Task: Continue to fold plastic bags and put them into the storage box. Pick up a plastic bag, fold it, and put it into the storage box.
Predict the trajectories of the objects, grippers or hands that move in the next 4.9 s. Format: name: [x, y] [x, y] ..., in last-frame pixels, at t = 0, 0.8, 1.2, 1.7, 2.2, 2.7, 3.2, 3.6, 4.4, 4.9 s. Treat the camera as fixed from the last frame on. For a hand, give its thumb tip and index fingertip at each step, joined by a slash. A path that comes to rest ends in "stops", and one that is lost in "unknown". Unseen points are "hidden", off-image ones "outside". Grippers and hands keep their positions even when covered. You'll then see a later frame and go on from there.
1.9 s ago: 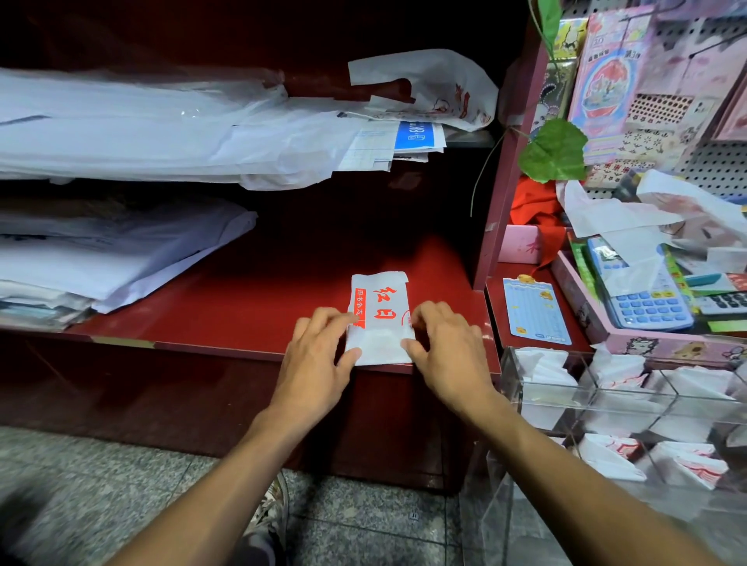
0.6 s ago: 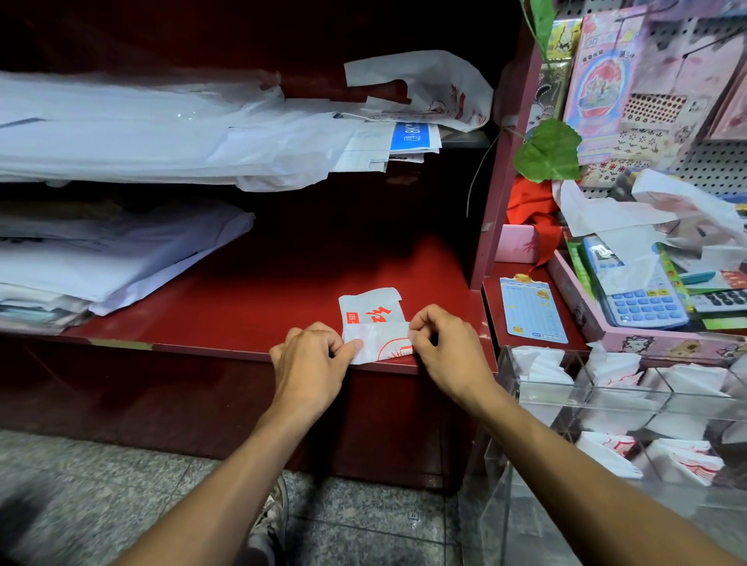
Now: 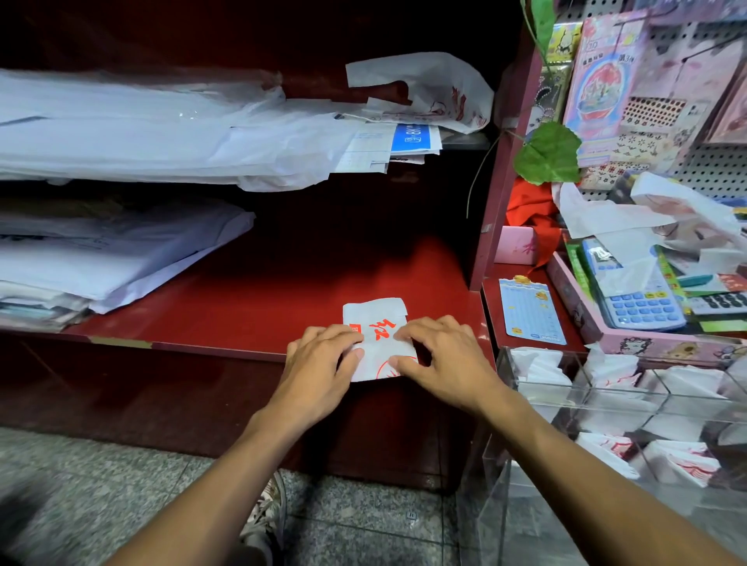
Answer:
small folded white plastic bag with red print: [378, 338] [377, 330] [378, 331] [373, 331] [384, 337] [390, 353] [565, 332] outside outside outside
left hand: [362, 344]/[366, 330] [349, 367]/[359, 339] [353, 344]/[346, 353] [348, 330]/[337, 316] [376, 352]/[365, 327] [368, 364]/[371, 346] [498, 356]/[502, 358] [674, 452]/[687, 447] [646, 407]/[667, 399] [515, 351]/[524, 328]
right hand: [390, 355]/[393, 330] [406, 343]/[399, 340] [403, 333]/[407, 338] [405, 326]/[410, 340] [417, 331]/[421, 345] [401, 372]/[397, 337] [593, 337]/[590, 329] outside outside [611, 305]/[626, 278]

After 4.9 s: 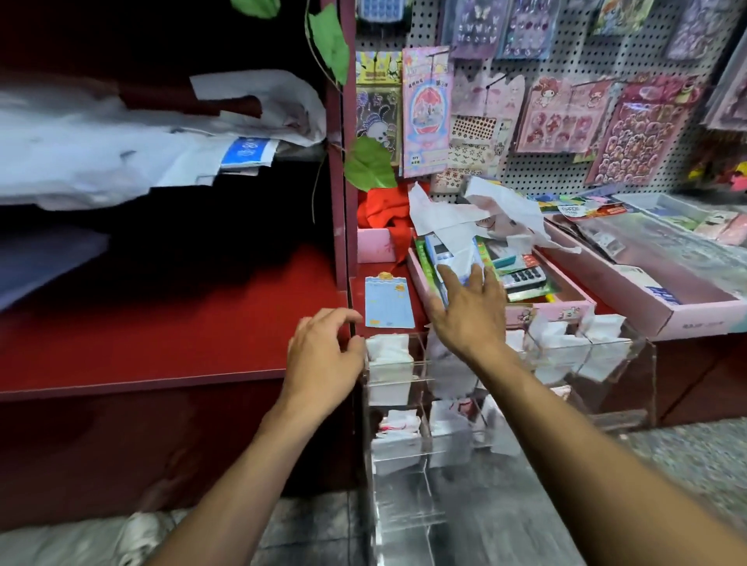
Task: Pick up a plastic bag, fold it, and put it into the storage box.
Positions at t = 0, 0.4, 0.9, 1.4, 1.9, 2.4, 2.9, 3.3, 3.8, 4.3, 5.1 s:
white plastic bag with handles and red print: [453, 224] [453, 224] [410, 240] [374, 326] [322, 394] [300, 343] [234, 284] [256, 366] [263, 407] [257, 446] [253, 402]
left hand: [353, 339]/[360, 318] [317, 330]/[322, 309] [315, 331]/[321, 312] [307, 355]/[305, 333] [241, 432]/[254, 406] [231, 373]/[230, 364] [95, 279]/[102, 289] [174, 357]/[141, 328] [172, 365]/[189, 302] [169, 385]/[185, 337] [152, 373]/[158, 312]
right hand: [432, 289]/[445, 265] [419, 292]/[450, 270] [365, 329]/[360, 296] [293, 377]/[282, 373] [367, 349]/[404, 325] [305, 307]/[308, 244] [297, 285]/[287, 271] [328, 329]/[303, 321] [307, 283]/[285, 307] [302, 320]/[305, 330] [297, 308]/[290, 294]

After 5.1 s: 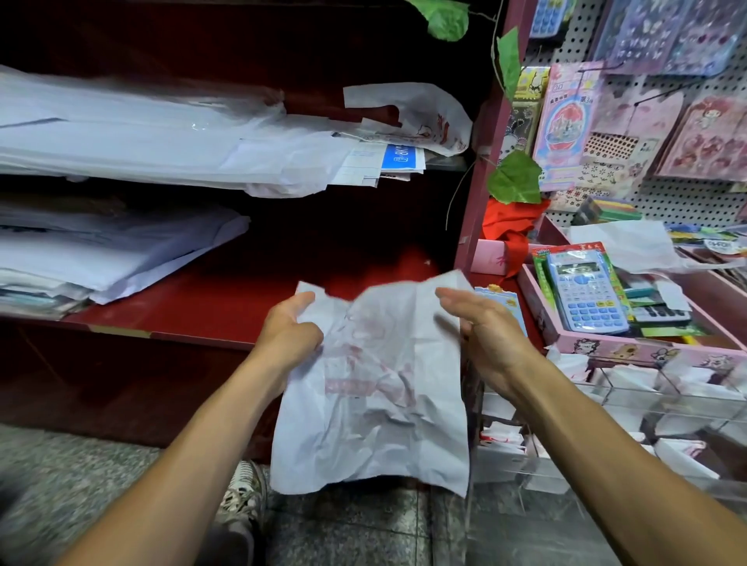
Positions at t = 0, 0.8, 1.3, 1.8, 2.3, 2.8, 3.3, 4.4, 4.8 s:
white plastic bag with handles and red print: [376, 385] [369, 398] [363, 354] [367, 335] [361, 336] [356, 328] [366, 317] [363, 308] [364, 309]
left hand: [308, 342]/[312, 292] [314, 350]/[318, 303] [320, 330]/[318, 320] [336, 328]/[337, 316] [357, 343]/[356, 330] [354, 340]/[353, 331] [372, 357]/[363, 324] [290, 323]/[283, 335] [291, 327]/[286, 329]
right hand: [438, 308]/[431, 294] [434, 339]/[436, 323] [409, 344]/[414, 349] [399, 367]/[407, 345] [406, 295]/[416, 285] [410, 285]/[411, 262] [416, 387]/[403, 343] [432, 325]/[434, 337] [432, 326]/[433, 331]

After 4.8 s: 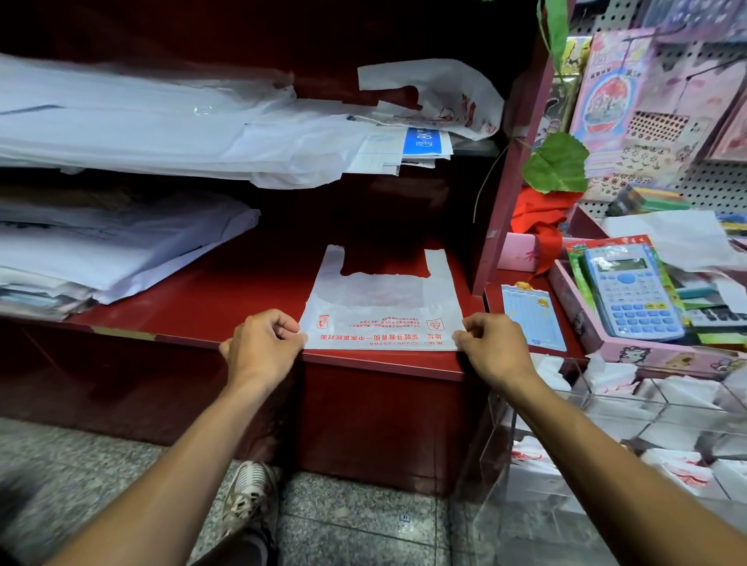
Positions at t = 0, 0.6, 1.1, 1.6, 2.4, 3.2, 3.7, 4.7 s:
white plastic bag with handles and red print: [383, 310] [386, 309] [390, 311] [385, 324] [392, 325] [391, 321] [387, 326] [379, 344]
left hand: [304, 330]/[298, 332] [301, 326]/[311, 318] [320, 369]/[364, 320] [298, 367]/[335, 319] [308, 355]/[320, 335] [311, 324]/[299, 350] [319, 328]/[302, 351] [315, 367]/[322, 325]
right hand: [458, 329]/[458, 335] [466, 331]/[461, 323] [386, 356]/[385, 317] [419, 379]/[432, 320] [469, 345]/[459, 343] [463, 323]/[482, 348] [459, 327]/[461, 308] [425, 383]/[428, 317]

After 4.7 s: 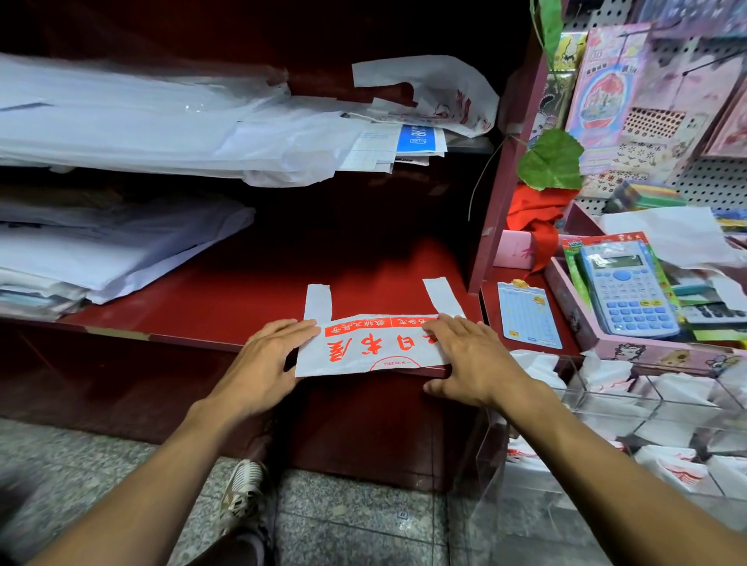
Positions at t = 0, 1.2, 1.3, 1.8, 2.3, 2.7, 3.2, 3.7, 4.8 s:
white plastic bag with handles and red print: [373, 343] [381, 322] [380, 323] [379, 344] [370, 322] [363, 328] [387, 323] [394, 318] [388, 317]
left hand: [309, 366]/[317, 324] [301, 329]/[305, 324] [312, 337]/[312, 330] [309, 350]/[317, 341] [290, 304]/[301, 307] [298, 337]/[287, 320] [370, 352]/[355, 351] [360, 388]/[387, 348] [366, 346]/[367, 332]
right hand: [420, 382]/[423, 316] [459, 315]/[472, 330] [455, 317]/[471, 322] [444, 372]/[443, 351] [443, 309]/[434, 318] [446, 306]/[462, 283] [400, 387]/[388, 331] [422, 374]/[411, 350] [414, 321]/[416, 328]

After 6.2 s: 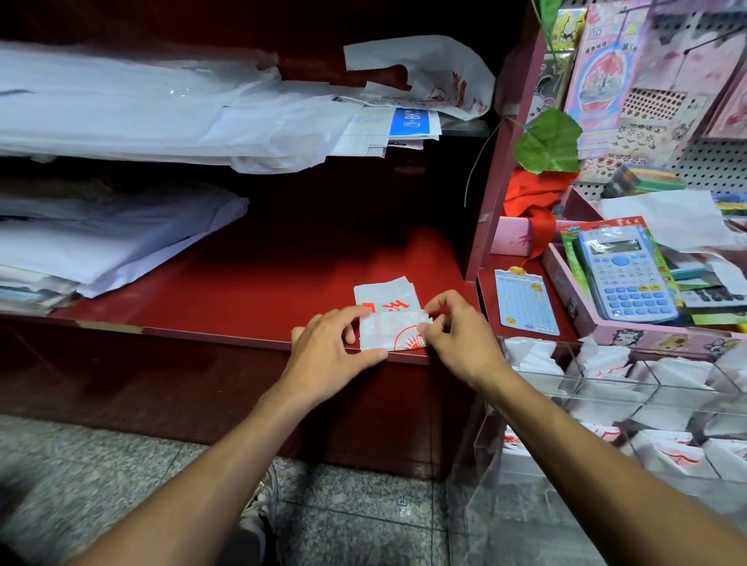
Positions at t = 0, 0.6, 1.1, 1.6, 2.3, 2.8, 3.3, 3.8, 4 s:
white plastic bag with handles and red print: [391, 315] [392, 329] [395, 330] [394, 330] [568, 331] outside outside outside outside
left hand: [381, 349]/[372, 314] [374, 376]/[376, 336] [376, 342]/[375, 320] [391, 351]/[378, 320] [518, 352]/[528, 346] [665, 429]/[682, 427] [669, 431]/[684, 429] [660, 421]/[677, 418] [645, 396]/[666, 392]
right hand: [420, 325]/[426, 317] [417, 361]/[401, 326] [413, 330]/[435, 344] [409, 319]/[418, 311] [583, 330]/[575, 327] outside outside outside outside

